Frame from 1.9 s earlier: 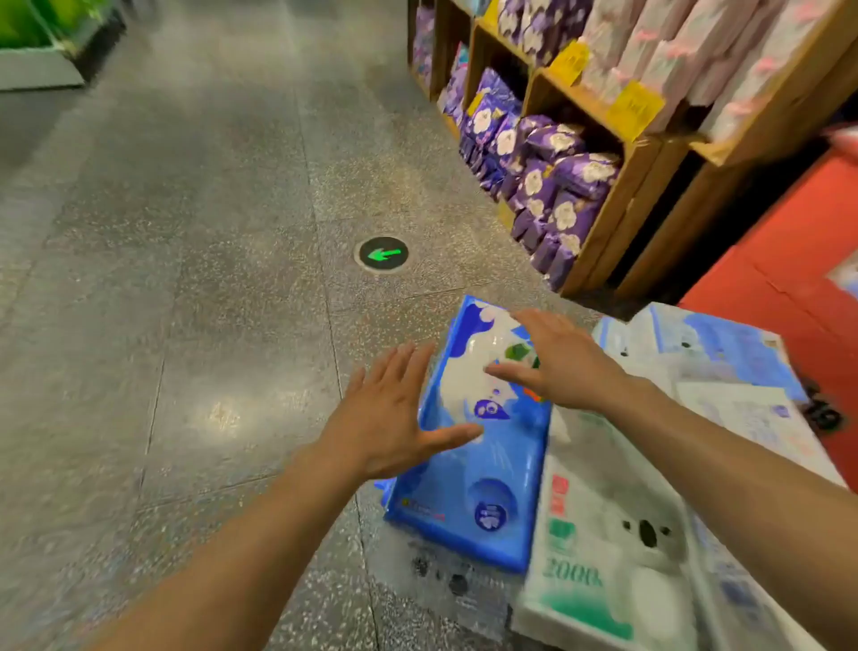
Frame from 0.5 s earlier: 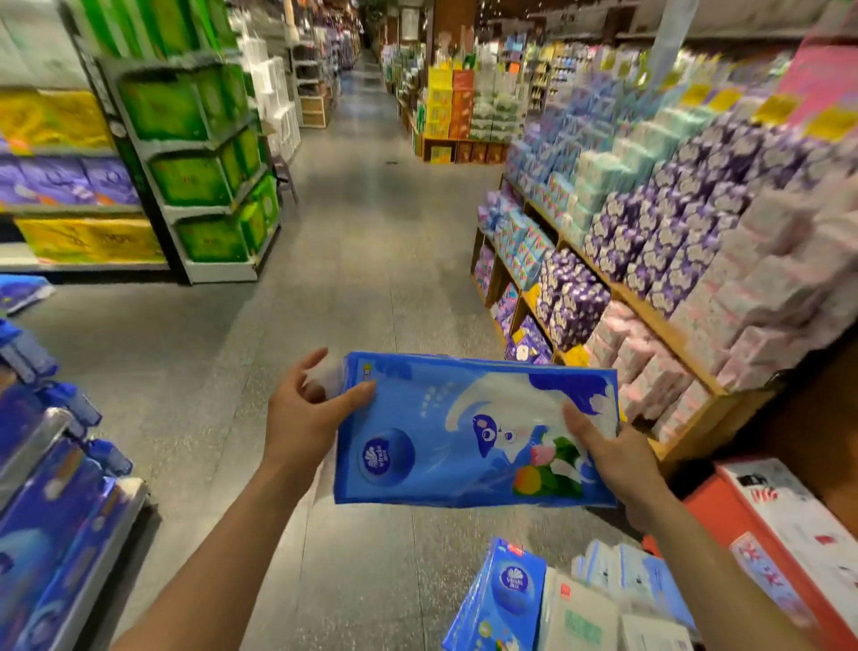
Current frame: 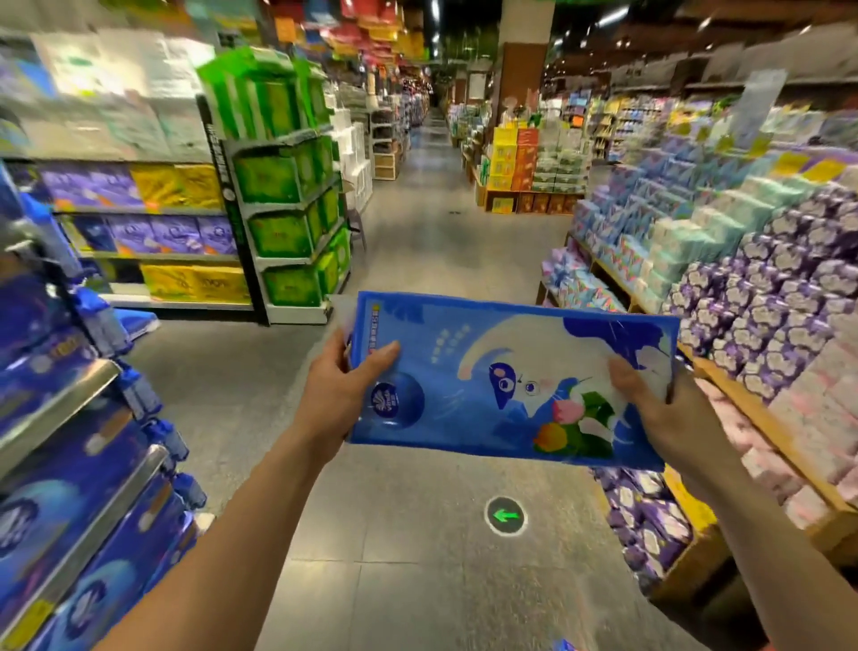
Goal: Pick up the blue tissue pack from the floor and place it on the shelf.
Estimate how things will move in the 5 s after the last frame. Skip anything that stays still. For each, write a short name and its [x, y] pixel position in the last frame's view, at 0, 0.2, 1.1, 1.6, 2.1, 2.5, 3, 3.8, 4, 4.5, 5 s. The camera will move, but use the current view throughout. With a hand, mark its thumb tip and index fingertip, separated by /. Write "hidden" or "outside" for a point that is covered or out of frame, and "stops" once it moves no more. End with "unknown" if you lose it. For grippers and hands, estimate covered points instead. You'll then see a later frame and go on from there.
blue tissue pack with white cat picture: [513, 380] [464, 296] [276, 158] [204, 137] [96, 119] [50, 109] outside outside outside [2, 78] [13, 80]
left hand: [396, 347]/[383, 328] [368, 277]/[353, 264] [221, 148]/[214, 147] [158, 130]/[138, 130] [51, 105]/[32, 104] [2, 100]/outside outside outside outside outside outside
right hand: [621, 357]/[615, 354] [546, 272]/[551, 274] [318, 148]/[321, 149] [230, 123]/[232, 123] [125, 108]/[127, 110] [78, 100]/[80, 99] [21, 84]/[26, 81] outside/[7, 64] outside/[5, 58] [16, 74]/[22, 74] [28, 76]/[42, 80]

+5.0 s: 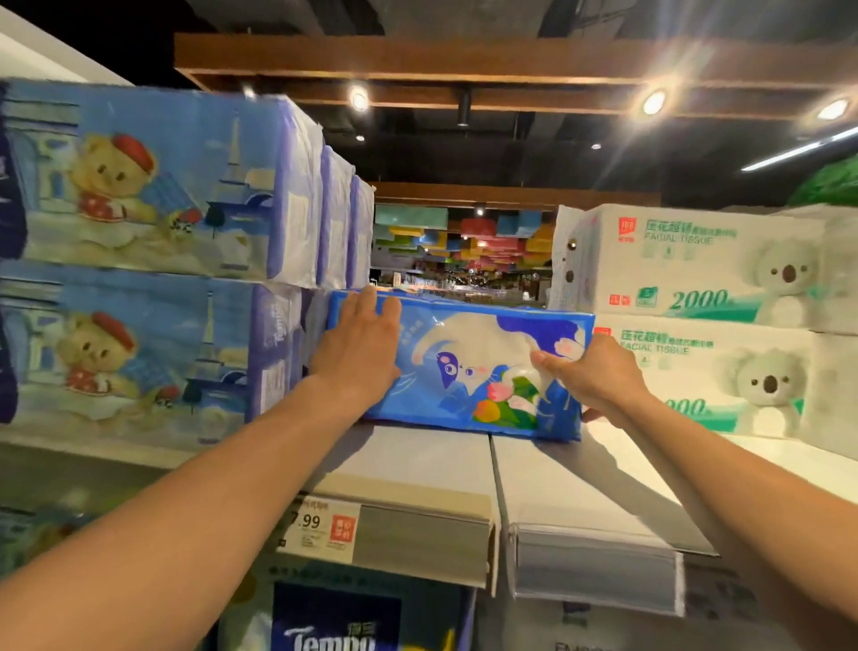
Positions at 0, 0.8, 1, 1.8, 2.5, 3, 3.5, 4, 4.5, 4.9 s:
left hand: [394, 368]/[387, 311] [468, 397]/[431, 319] [601, 453]/[545, 340] unknown
right hand: [531, 354]/[574, 367] [561, 390]/[610, 317] [702, 494]/[738, 363] unknown

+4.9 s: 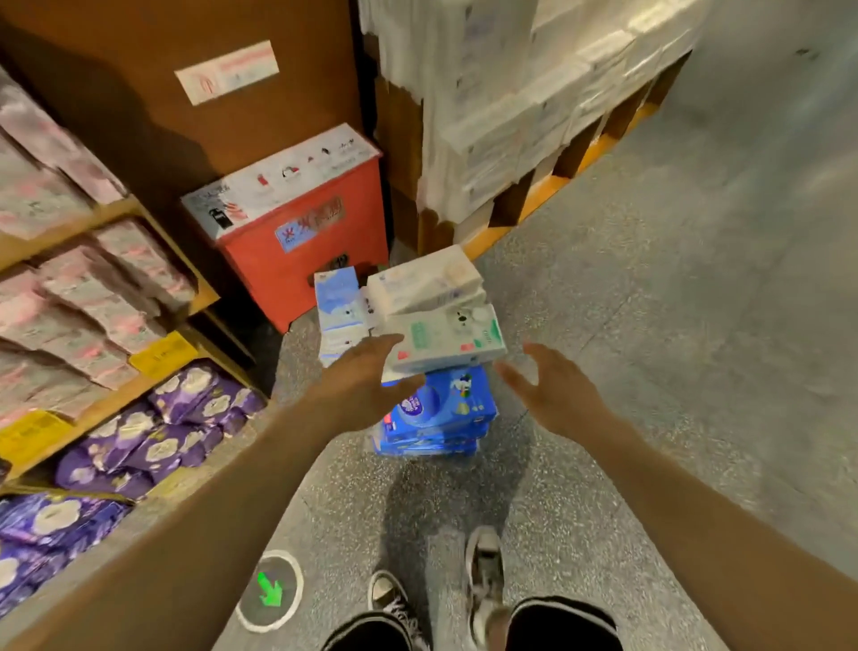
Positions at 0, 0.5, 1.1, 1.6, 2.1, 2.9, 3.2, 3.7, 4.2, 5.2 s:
blue Vinda tissue pack: [440, 403] [441, 401] [438, 406] [394, 323] outside hidden hidden hidden hidden hidden
left hand: [419, 379]/[400, 331] [413, 402]/[393, 375] [401, 402]/[377, 387] [309, 324]/[269, 305] unknown
right hand: [498, 364]/[524, 344] [463, 384]/[483, 375] [460, 388]/[468, 386] [449, 275]/[463, 278] [84, 20]/[143, 51] unknown

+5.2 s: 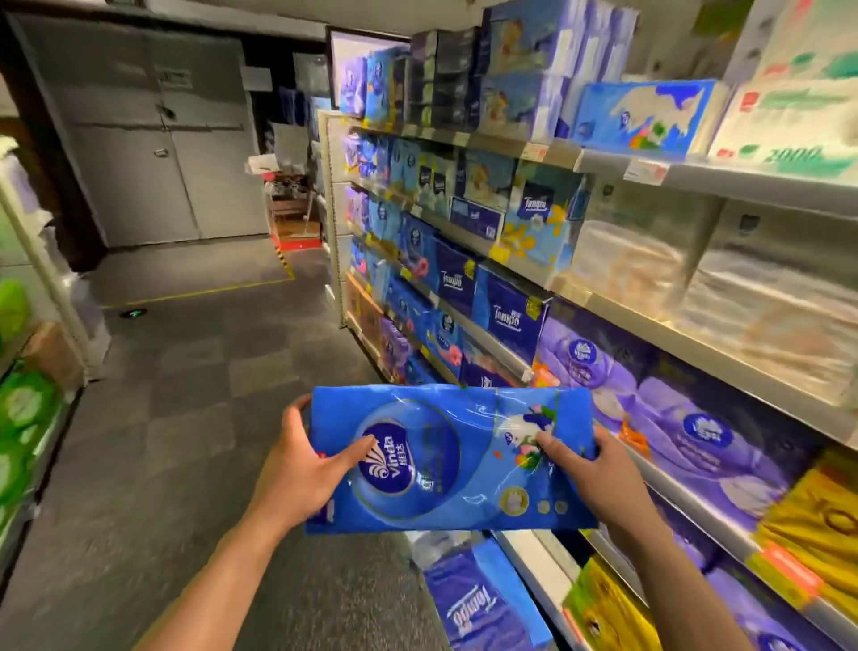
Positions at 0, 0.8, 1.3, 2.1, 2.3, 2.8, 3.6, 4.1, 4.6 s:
blue Vinda tissue pack: [452, 458] [492, 175] [562, 51] [645, 44] [648, 43] [637, 40] [537, 42] hidden hidden
left hand: [373, 442]/[324, 404] [454, 160]/[449, 147] [531, 39]/[536, 38] [631, 49]/[599, 11] [632, 58]/[611, 8] [623, 54]/[608, 14] [536, 113]/[554, 77] [482, 342]/[595, 353] outside
right hand: [539, 435]/[550, 437] [546, 184]/[564, 185] [631, 42]/[638, 41] [702, 26]/[722, 26] [708, 28]/[734, 28] [699, 14]/outside [555, 114]/[631, 76] [508, 414]/[600, 482] unknown

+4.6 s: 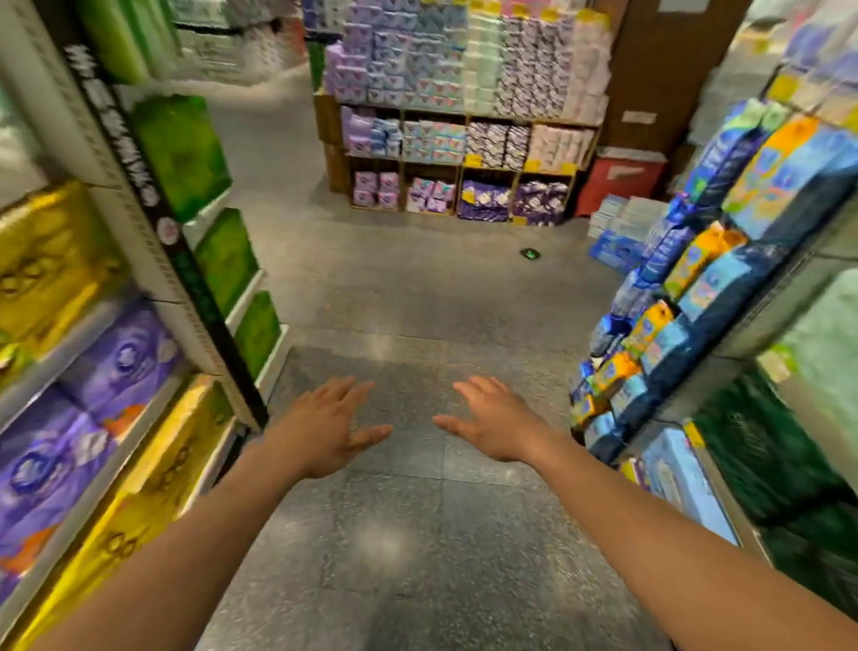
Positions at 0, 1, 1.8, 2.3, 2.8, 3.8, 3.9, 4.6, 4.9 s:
blue Vinda tissue pack: [619, 247] [619, 247] [619, 247] [619, 247] [619, 247] [620, 247] [621, 246] [652, 162] [657, 122]
left hand: [390, 425]/[370, 373] [521, 177]/[516, 181] [600, 119]/[600, 124] [647, 108]/[641, 121] [648, 155]/[646, 154] [611, 236]/[601, 232] [612, 234]/[603, 231] [640, 149]/[629, 145] [644, 110]/[629, 104]
right hand: [436, 417]/[456, 379] [544, 194]/[558, 204] [614, 123]/[623, 147] [662, 126]/[670, 135] [662, 159]/[670, 166] [634, 246]/[638, 248] [634, 243]/[639, 248] [669, 160]/[677, 164] [675, 120]/[680, 122]

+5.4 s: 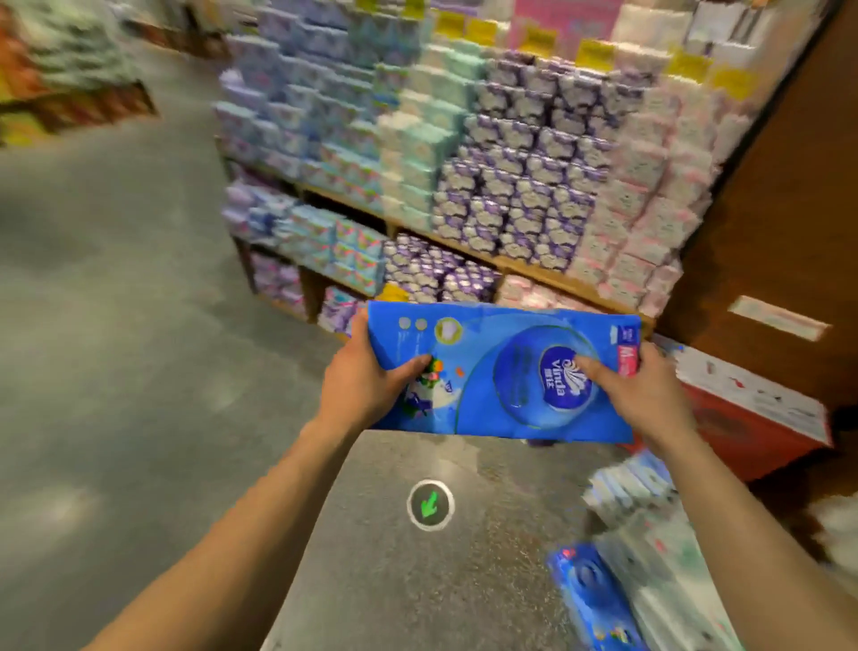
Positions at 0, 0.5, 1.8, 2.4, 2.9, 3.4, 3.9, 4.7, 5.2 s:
blue Vinda tissue pack: [501, 372] outside hidden hidden hidden hidden hidden hidden hidden
left hand: [428, 357]/[378, 310] outside unknown
right hand: [577, 364]/[597, 355] outside unknown

